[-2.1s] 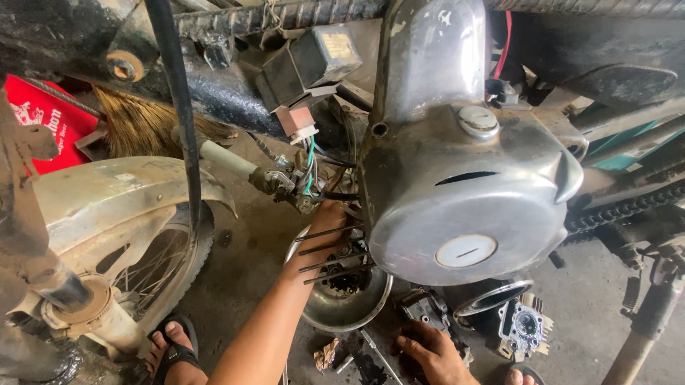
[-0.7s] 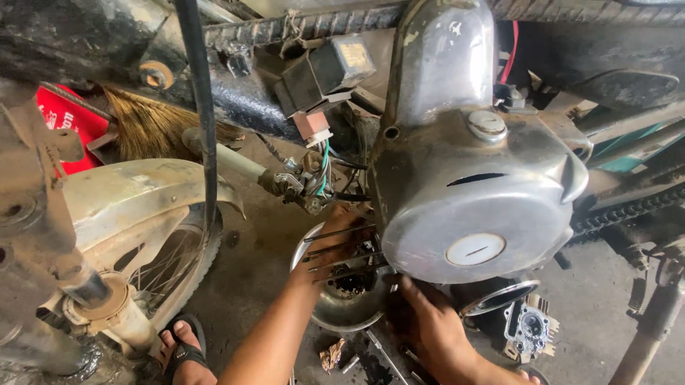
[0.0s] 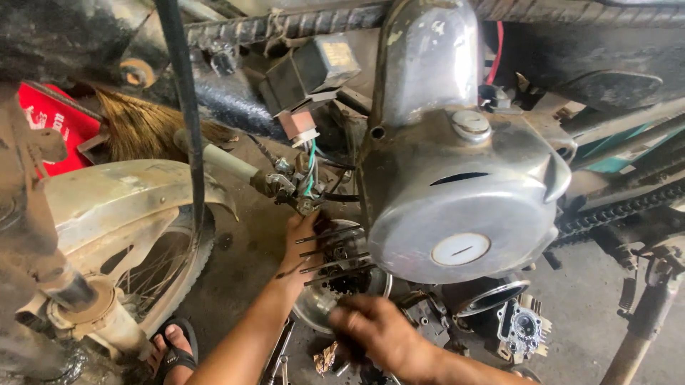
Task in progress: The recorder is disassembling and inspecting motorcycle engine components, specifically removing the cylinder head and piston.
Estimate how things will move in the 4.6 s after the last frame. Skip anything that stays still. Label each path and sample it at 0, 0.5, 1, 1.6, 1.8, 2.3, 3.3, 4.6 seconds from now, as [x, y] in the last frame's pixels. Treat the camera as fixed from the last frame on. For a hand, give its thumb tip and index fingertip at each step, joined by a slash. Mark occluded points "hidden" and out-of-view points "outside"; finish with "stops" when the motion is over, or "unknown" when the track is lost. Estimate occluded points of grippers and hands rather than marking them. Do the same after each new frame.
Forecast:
metal piston: [340, 250] [340, 250] [340, 256] [311, 265] [295, 274] [375, 374] outside outside
steel piston pin: hidden [382, 313] [386, 324] [371, 344] hidden hidden hidden hidden
black-handled screwdriver: hidden [267, 251] [328, 304] stops
left hand: [314, 211]/[322, 220] [279, 279]/[278, 281] [325, 269]/[326, 255] [299, 271]/[316, 253] [283, 277]/[301, 264] outside/[339, 328] outside outside
right hand: [340, 318]/[333, 319] [383, 331]/[386, 312] [389, 336]/[384, 313] [404, 340]/[398, 334] [408, 351]/[400, 346] outside/[385, 328] outside/[441, 383] outside/[460, 373]

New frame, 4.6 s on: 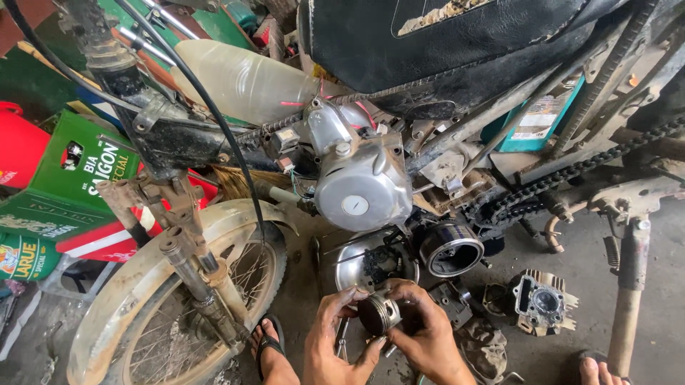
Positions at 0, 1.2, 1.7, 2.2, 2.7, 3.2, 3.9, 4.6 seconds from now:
metal piston: [379, 313] [379, 324] [382, 324] [382, 318] [392, 322] [391, 327] [390, 330] [393, 342]
left hand: [380, 339]/[353, 288] [390, 345]/[347, 291] [392, 343]/[352, 292] [389, 340]/[360, 290] [381, 349]/[376, 305] [382, 352]/[372, 316] [377, 355]/[371, 313] [376, 368]/[381, 332]
right hand: [389, 331]/[394, 296] [369, 350]/[383, 298] [373, 344]/[385, 299] [380, 336]/[391, 294] [398, 343]/[400, 299] [403, 350]/[401, 299] [393, 354]/[397, 303] [411, 341]/[402, 315]

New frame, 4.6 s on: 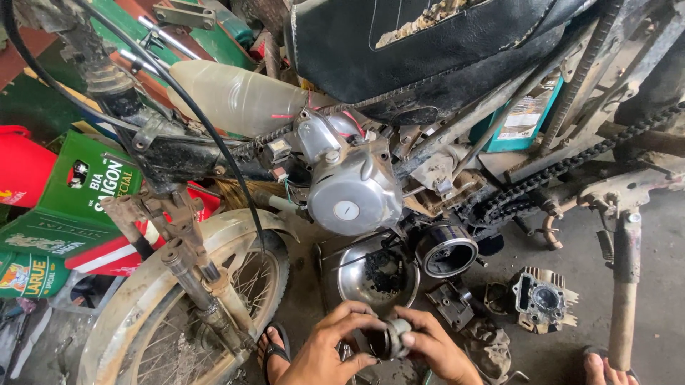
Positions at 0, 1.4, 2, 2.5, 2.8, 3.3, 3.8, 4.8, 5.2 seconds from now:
metal piston: [390, 338] [389, 322] [393, 321] [392, 323] [396, 319] [385, 318] [384, 323] [391, 320] [392, 313]
thin piston ring: hidden hidden hidden [358, 300] [362, 303] [358, 300] [358, 301] [336, 288] [358, 295]
left hand: [373, 363]/[376, 328] [347, 311]/[352, 300] [387, 348]/[377, 290] [382, 349]/[377, 303] [376, 345]/[377, 310] [377, 343]/[367, 308] [371, 342]/[364, 309] [354, 309]/[347, 282] [367, 329]/[364, 288]
right hand: [409, 337]/[400, 312] [393, 344]/[388, 305] [398, 341]/[393, 301] [395, 338]/[389, 304] [390, 334]/[393, 304] [383, 319]/[384, 305] [388, 310]/[385, 302] [391, 317]/[393, 300] [390, 336]/[385, 297]

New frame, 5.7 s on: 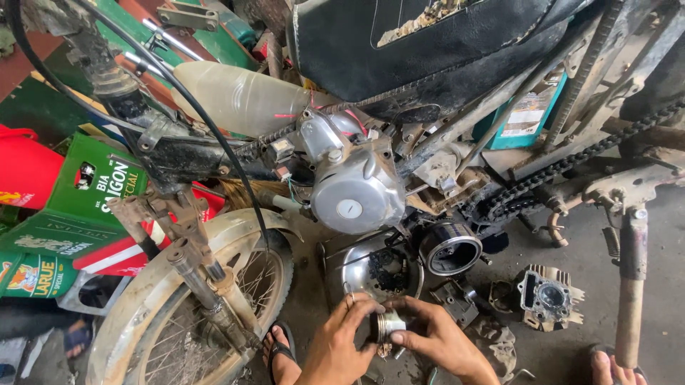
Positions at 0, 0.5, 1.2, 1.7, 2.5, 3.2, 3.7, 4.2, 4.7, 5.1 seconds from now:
metal piston: [390, 326] [389, 326] [407, 324] [420, 347] stops
finned cylinder block: [457, 303] [457, 303] [457, 303] [457, 303] [448, 296] [436, 302] [454, 312] stops
thin piston ring: [361, 303] [362, 297] [358, 304] [358, 307] [359, 312] [376, 316] [393, 314] [416, 304] [457, 334] [459, 333]
thin piston ring: [358, 301] [361, 299] [356, 305] [356, 308] [357, 312] [373, 316] [371, 312] [365, 304] stops
left hand: [378, 345]/[377, 306] [382, 350]/[377, 308] [367, 320]/[365, 296] [359, 314]/[355, 284] [368, 314]/[363, 309] [379, 321]/[375, 316] [383, 316]/[380, 310] [379, 309]/[376, 306] [378, 303]/[375, 302] [382, 303]/[378, 301]
right hand: [394, 339]/[386, 308] [394, 343]/[388, 305] [398, 324]/[416, 298] [416, 346]/[440, 335] [436, 317]/[467, 285] [447, 309]/[454, 306] [410, 305]/[399, 306] [422, 303]/[421, 302] [466, 335]/[474, 324] [456, 337]/[460, 334]

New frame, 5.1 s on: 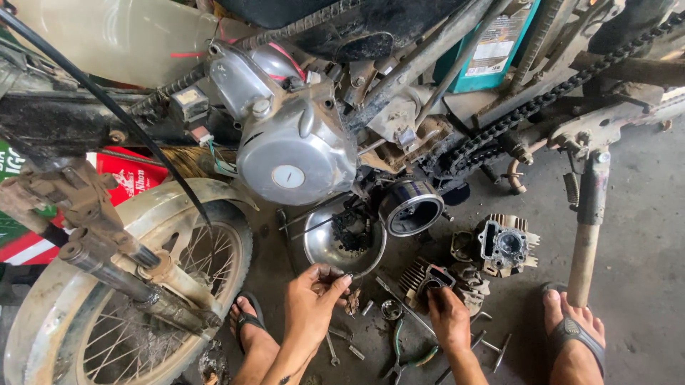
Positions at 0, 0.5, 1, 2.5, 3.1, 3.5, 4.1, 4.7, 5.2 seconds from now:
thin piston ring: [432, 291] [430, 288] [427, 289] [320, 334] [320, 332] [331, 314] [314, 329] stops
thin piston ring: [334, 278] [334, 277] [332, 281] hidden hidden hidden [322, 260] stops
left hand: [347, 279]/[344, 276] [347, 278]/[344, 274] [341, 282]/[341, 275] [312, 267]/[309, 246] [311, 266]/[311, 245] [312, 262]/[306, 242] [334, 264]/[327, 239] stops
right hand: [429, 295]/[433, 291] [419, 305]/[430, 291] [414, 286]/[419, 280] [335, 314]/[323, 326] [335, 310]/[322, 325] [343, 299]/[334, 305] [303, 353]/[305, 340] stops

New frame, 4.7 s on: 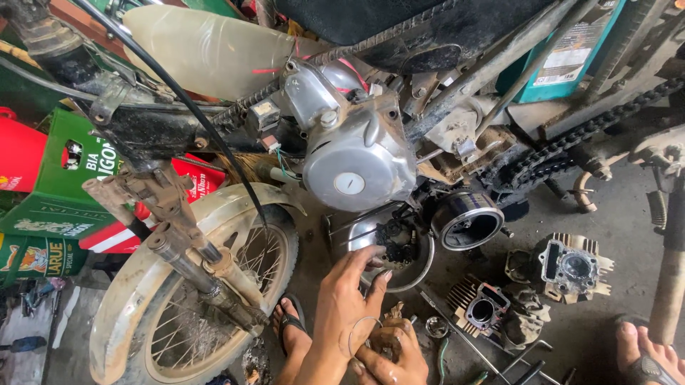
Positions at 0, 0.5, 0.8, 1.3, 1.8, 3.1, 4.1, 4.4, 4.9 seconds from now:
thin piston ring: [361, 337] [365, 339] [421, 326] [477, 314] [391, 325] [400, 346] [381, 342] [375, 340] [374, 327]
left hand: [386, 273]/[380, 247] [386, 274]/[379, 248] [379, 272]/[370, 247] [378, 273]/[370, 250] [380, 268]/[370, 247] [373, 262]/[368, 241] [361, 267]/[349, 240] [365, 266]/[354, 241] [402, 279]/[404, 264]
right hand: [350, 363]/[355, 347] [349, 362]/[354, 347] [428, 322]/[444, 306] [471, 329]/[476, 320] [410, 323]/[402, 340] [396, 323]/[392, 329] [353, 364]/[369, 362] [392, 342]/[389, 352] [394, 318]/[383, 326]

